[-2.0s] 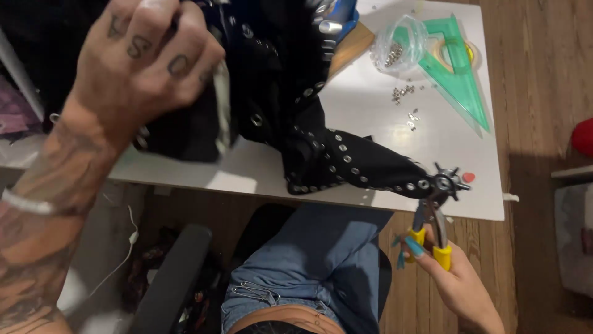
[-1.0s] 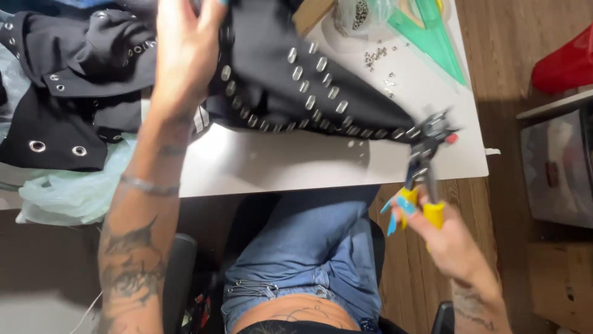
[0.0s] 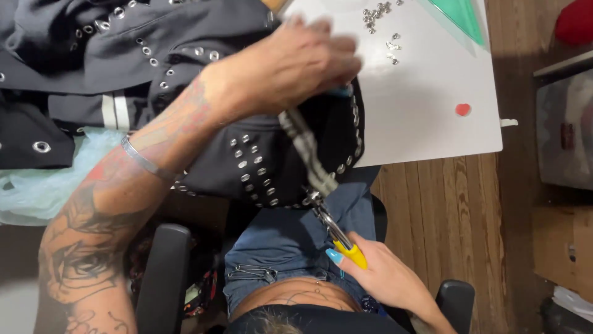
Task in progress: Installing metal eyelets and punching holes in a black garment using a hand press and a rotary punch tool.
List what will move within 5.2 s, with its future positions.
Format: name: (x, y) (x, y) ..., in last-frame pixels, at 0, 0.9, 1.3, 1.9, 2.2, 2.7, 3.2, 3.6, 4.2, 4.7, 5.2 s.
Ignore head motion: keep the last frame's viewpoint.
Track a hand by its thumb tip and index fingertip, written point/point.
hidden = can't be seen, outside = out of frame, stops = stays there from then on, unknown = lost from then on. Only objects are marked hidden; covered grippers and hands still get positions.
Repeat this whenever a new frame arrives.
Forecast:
black jacket with metal eyelets: (190, 79) (167, 83) (166, 99) (171, 90) (179, 88) (183, 92) (186, 96) (199, 105) (209, 106) (207, 110) (216, 113)
yellow-handled rotary punch pliers: (334, 229) (382, 34) (321, 42) (371, 23) (300, 29) (371, 40) (322, 36) (387, 179) (327, 224) (318, 202) (333, 210)
left hand: (347, 81)/(336, 82) (239, 172)/(256, 144) (206, 161)/(230, 133) (244, 149)/(263, 129) (260, 174)/(269, 120) (258, 171)/(267, 117) (278, 205)/(306, 156) (277, 216)/(281, 206) (273, 179)/(279, 197) (274, 182)/(280, 191) (275, 176)/(280, 182)
right hand: (334, 253)/(351, 263) (368, 93)/(353, 72) (302, 79)/(295, 67) (321, 66)/(318, 29) (297, 72)/(278, 60) (343, 95)/(327, 77) (308, 82)/(292, 64) (355, 227)/(340, 208) (319, 264)/(316, 262) (316, 240)/(312, 237) (323, 241)/(323, 240)

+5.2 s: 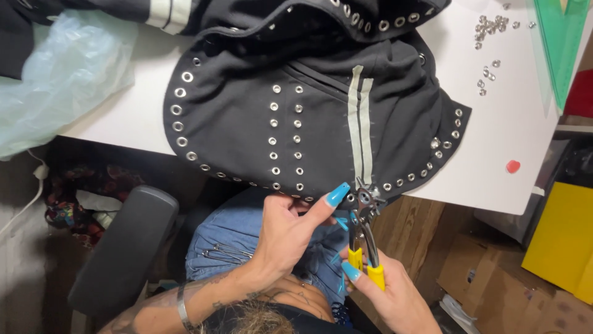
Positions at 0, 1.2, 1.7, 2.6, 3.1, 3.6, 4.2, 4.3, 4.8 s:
black jacket with metal eyelets: (283, 83) (291, 93) (290, 97) (283, 97) (280, 103) (284, 106) (316, 92) (319, 92) (312, 91)
yellow-handled rotary punch pliers: (364, 235) (362, 233) (358, 236) (351, 234) (352, 242) (346, 244) (378, 254) (372, 257) (385, 251)
left hand: (338, 195)/(336, 199) (336, 192)/(330, 200) (332, 195)/(323, 218) (324, 203)/(291, 228) (319, 208)/(294, 235) (317, 215)/(283, 238) (365, 209)/(358, 189) (385, 211)/(367, 178) (380, 206)/(329, 150)
right hand: (350, 268)/(341, 260) (350, 265)/(338, 254) (344, 292)/(338, 250) (348, 286)/(331, 255) (345, 290)/(331, 255) (343, 292)/(328, 261) (358, 291)/(356, 261) (359, 287)/(356, 262) (367, 289)/(356, 258)

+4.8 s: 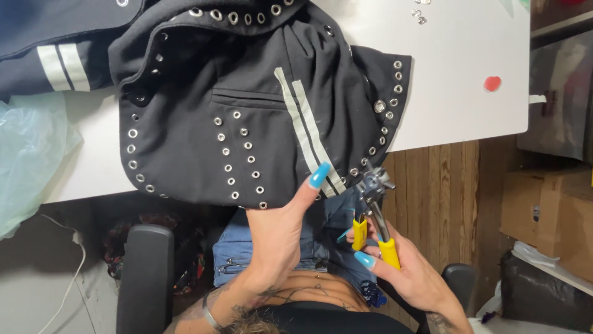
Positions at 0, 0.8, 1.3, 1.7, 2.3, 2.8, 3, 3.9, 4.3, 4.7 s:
black jacket with metal eyelets: (236, 88) (207, 107) (205, 112) (209, 117) (206, 108) (211, 104) (214, 103) (208, 101) (207, 103) (206, 106)
yellow-handled rotary punch pliers: (373, 215) (362, 214) (357, 212) (352, 210) (349, 220) (348, 216) (352, 217) (350, 213) (350, 216) (356, 217)
left hand: (320, 173)/(268, 137) (304, 192)/(270, 151) (294, 202)/(264, 160) (289, 204)/(252, 156) (292, 205)/(259, 158) (292, 200)/(254, 152) (301, 199)/(274, 155) (297, 198)/(268, 156) (296, 200)/(284, 161) (288, 196)/(273, 151)
right hand: (362, 257)/(350, 230) (367, 261)/(351, 223) (365, 256)/(348, 208) (359, 252)/(347, 235) (354, 261)/(344, 242) (345, 264)/(337, 238) (334, 247)/(342, 247) (331, 239)/(340, 244) (338, 240)/(343, 244) (346, 244)/(337, 243)

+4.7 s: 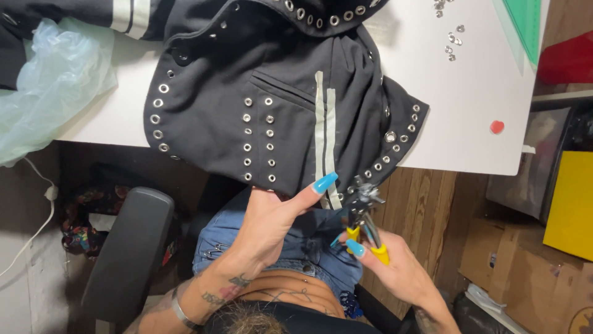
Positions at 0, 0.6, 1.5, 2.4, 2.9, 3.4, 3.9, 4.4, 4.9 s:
black jacket with metal eyelets: (265, 82) (265, 84) (260, 94) (262, 92) (262, 92) (262, 92) (263, 93) (256, 93) (256, 92)
yellow-handled rotary punch pliers: (364, 222) (365, 227) (363, 212) (356, 216) (355, 214) (355, 214) (353, 216) (351, 215) (351, 221)
left hand: (328, 181)/(310, 140) (343, 186)/(336, 177) (326, 202)/(328, 208) (317, 177)/(291, 145) (316, 179)/(290, 148) (317, 177)/(294, 152) (317, 177)/(300, 153) (310, 178)/(300, 158) (308, 173)/(296, 150)
right hand: (353, 244)/(339, 244) (357, 248)/(344, 246) (357, 237)/(355, 236) (346, 239)/(370, 248) (344, 235)/(369, 247) (342, 239)/(360, 248) (331, 242)/(358, 252) (333, 232)/(362, 242) (331, 261)/(332, 232)

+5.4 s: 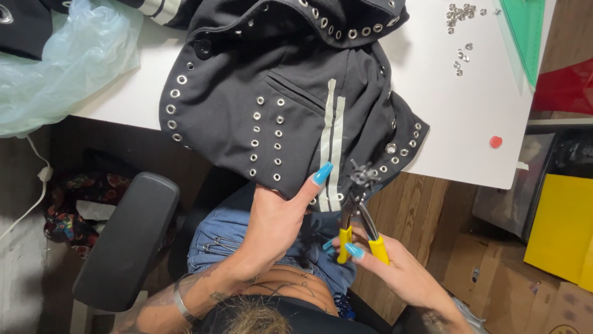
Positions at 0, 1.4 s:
right hand: (352, 248)/(337, 239) (355, 239)/(359, 247)

